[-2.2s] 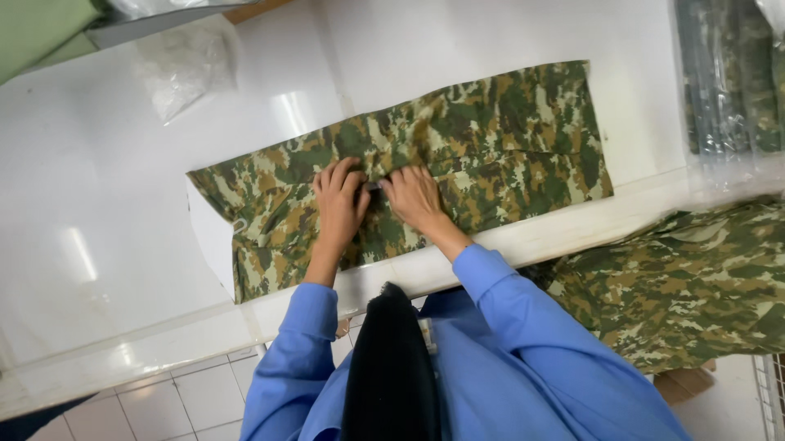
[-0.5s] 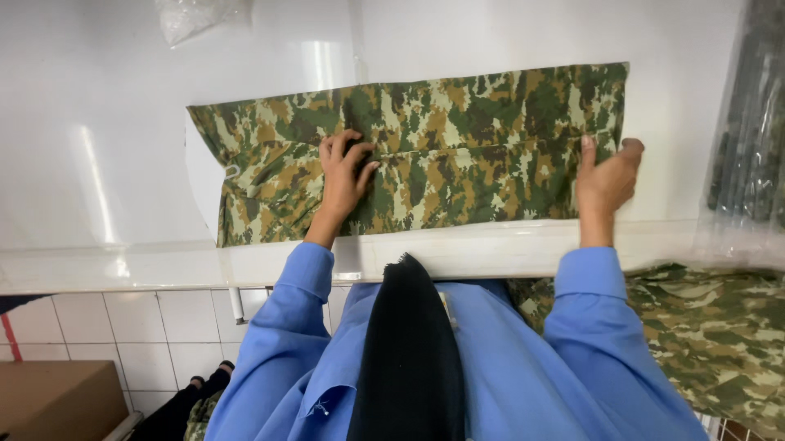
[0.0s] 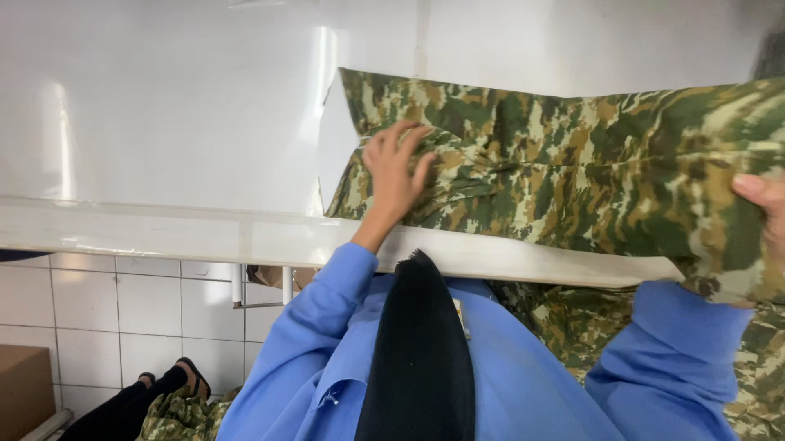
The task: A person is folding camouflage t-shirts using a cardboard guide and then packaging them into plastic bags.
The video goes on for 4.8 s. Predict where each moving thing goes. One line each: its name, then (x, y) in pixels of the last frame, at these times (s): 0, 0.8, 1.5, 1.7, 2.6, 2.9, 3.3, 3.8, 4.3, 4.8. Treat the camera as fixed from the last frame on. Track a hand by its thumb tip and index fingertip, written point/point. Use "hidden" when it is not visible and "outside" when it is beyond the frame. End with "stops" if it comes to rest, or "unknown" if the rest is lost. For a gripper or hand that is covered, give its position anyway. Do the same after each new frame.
camouflage t-shirt: (552, 165) (422, 150) (410, 154) (408, 160) (404, 153) (404, 150) (403, 152) (403, 151) (471, 145) (459, 156)
white cardboard guide: (335, 141) hidden hidden hidden hidden hidden (314, 63) (361, 42) (382, 219) (412, 255)
left hand: (433, 158)/(429, 136) (331, 196)/(327, 190) (384, 244)/(374, 243) (358, 155)/(352, 167) (327, 105)/(324, 95) (324, 106)/(322, 91) (317, 100)/(315, 97) (317, 86)/(320, 89) (432, 272)/(428, 274) (390, 252)/(402, 219)
right hand: (736, 187)/(686, 173) (349, 134)/(357, 121) (490, 219)/(508, 230) (454, 101)/(462, 104) (441, 71)/(437, 57) (442, 71)/(437, 57) (453, 61)/(453, 52) (440, 46)/(445, 42) (340, 163)/(344, 171) (425, 242)/(447, 210)

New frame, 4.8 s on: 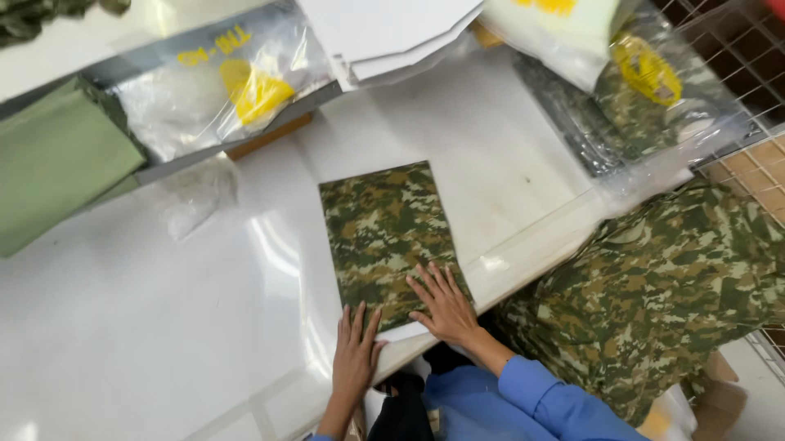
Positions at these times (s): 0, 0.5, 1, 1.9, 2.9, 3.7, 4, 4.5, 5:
camouflage t-shirt: (390, 243) (377, 250) (374, 250) (380, 263) (380, 248) stops
white cardboard guide: (402, 332) (436, 311) (452, 298) (441, 323) (428, 318) stops
clear plastic bag with yellow emblem: (552, 25) outside outside outside (352, 229) (273, 277) (292, 251) (335, 266) (336, 271)
left hand: (391, 347)/(382, 314) (375, 319)/(374, 316) (382, 301)/(382, 290) (369, 290)/(368, 279) (406, 308)/(396, 282) (338, 330)/(315, 309) (315, 330)/(305, 308) (457, 271)/(433, 253) (392, 266)/(392, 262)
right hand: (410, 319)/(408, 284) outside outside/(500, 3) outside (408, 283)/(397, 278) (307, 202)/(320, 192) (339, 173)/(339, 170) (438, 259)/(439, 263) (425, 265)/(445, 266)

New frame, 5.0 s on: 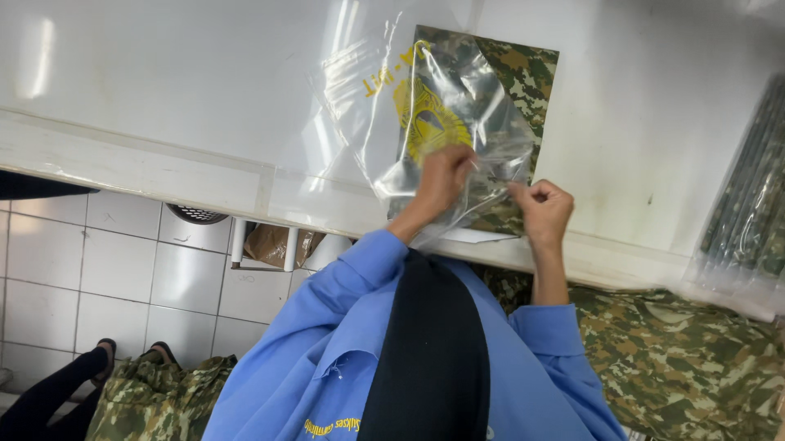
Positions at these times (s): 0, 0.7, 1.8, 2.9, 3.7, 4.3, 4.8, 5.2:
camouflage t-shirt: (472, 129) (472, 129) (472, 129) (472, 129) (472, 129) (466, 162) (505, 92) (454, 83)
white cardboard guide: (472, 236) (472, 236) (472, 236) (472, 236) (472, 236) (466, 260) (525, 196) (499, 198)
clear plastic bag with yellow emblem: (423, 123) (432, 89) outside outside (524, 12) (473, 119) (500, 90) (452, 84)
left hand: (478, 165)/(481, 161) (471, 223)/(471, 212) (425, 1)/outside (568, 66)/(569, 64) (452, 96)/(459, 77) (382, 222)/(377, 222) (444, 228)/(439, 228) (564, 168)/(570, 159)
right hand: (504, 190)/(520, 206) (459, 189)/(460, 163) outside (553, 110)/(554, 107) (565, 126)/(566, 120) (523, 241)/(522, 234) (518, 215)/(518, 213) (502, 194)/(506, 184)

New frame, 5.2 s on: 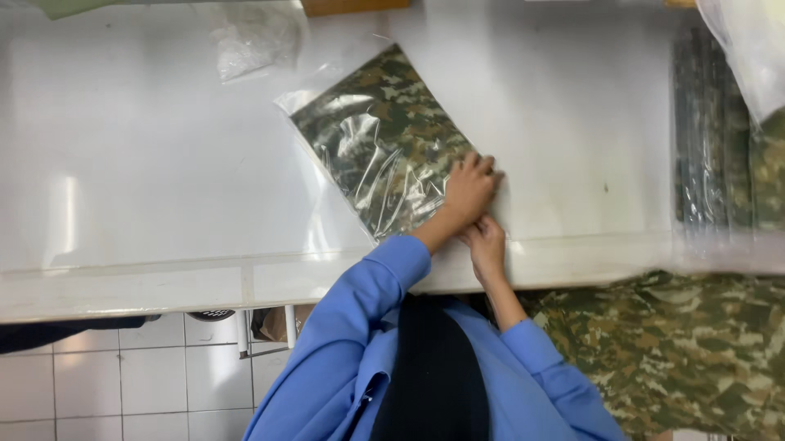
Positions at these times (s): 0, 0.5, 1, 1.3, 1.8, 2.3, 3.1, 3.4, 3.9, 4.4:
camouflage t-shirt: (386, 145) (411, 149) (433, 137) (423, 137) (413, 142) (423, 167) outside outside outside outside
white cardboard guide: (452, 231) (431, 239) (472, 229) hidden hidden hidden hidden hidden hidden hidden
clear plastic bag with yellow emblem: (386, 145) (408, 154) (435, 146) (425, 146) (415, 151) (429, 174) outside outside outside outside
left hand: (505, 188)/(507, 179) (501, 248)/(508, 229) (424, 206)/(416, 174) (355, 170)/(402, 167) (418, 269)/(422, 237) (416, 258)/(402, 229) (601, 306)/(594, 288) (559, 276)/(556, 264) (529, 262)/(521, 248) (576, 318)/(570, 300)
right hand: (464, 224)/(466, 214) (483, 227)/(488, 216) (495, 244)/(506, 216) (466, 257)/(465, 254) (454, 233)/(452, 228) (495, 259)/(467, 266) outside outside outside outside

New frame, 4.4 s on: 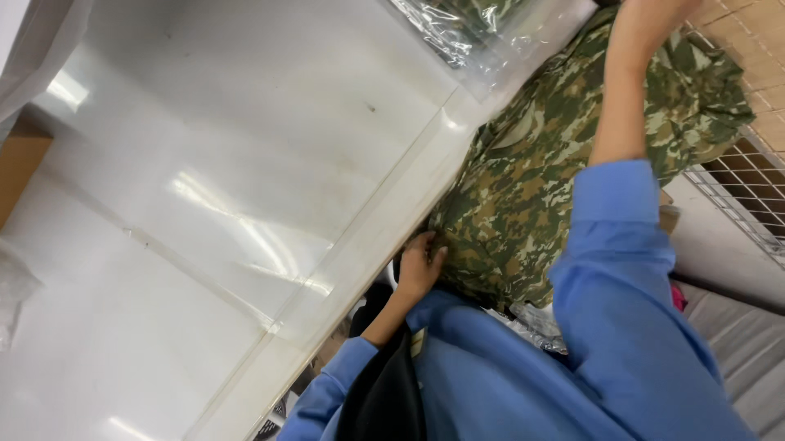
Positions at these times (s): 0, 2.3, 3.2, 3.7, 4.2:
camouflage t-shirt: (564, 172) (270, 253) (259, 250) (263, 239) (227, 245)
left hand: (447, 254)/(436, 237) outside (136, 346)/(101, 342) (95, 249)/(51, 252) (105, 390)/(66, 391)
right hand: outside outside (286, 178)/(305, 172) (214, 58)/(212, 9) (325, 191)/(333, 157)

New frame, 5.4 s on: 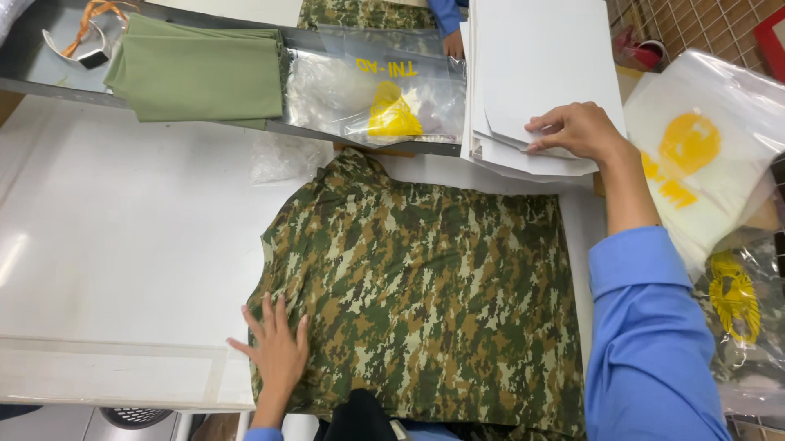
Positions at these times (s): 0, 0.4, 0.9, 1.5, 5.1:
camouflage t-shirt: (423, 294) (423, 294) (423, 294) (423, 294) (442, 289)
white cardboard guide: (546, 67) (554, 88) (443, 245) (361, 293) (320, 266)
left hand: (305, 324)/(284, 303) (407, 333)/(401, 315) (395, 346)/(401, 308) (267, 336)/(270, 323) (253, 334)/(249, 338)
right hand: (531, 157)/(529, 136) (545, 139)/(539, 138) (501, 204)/(516, 183) (445, 292)/(454, 279) unknown

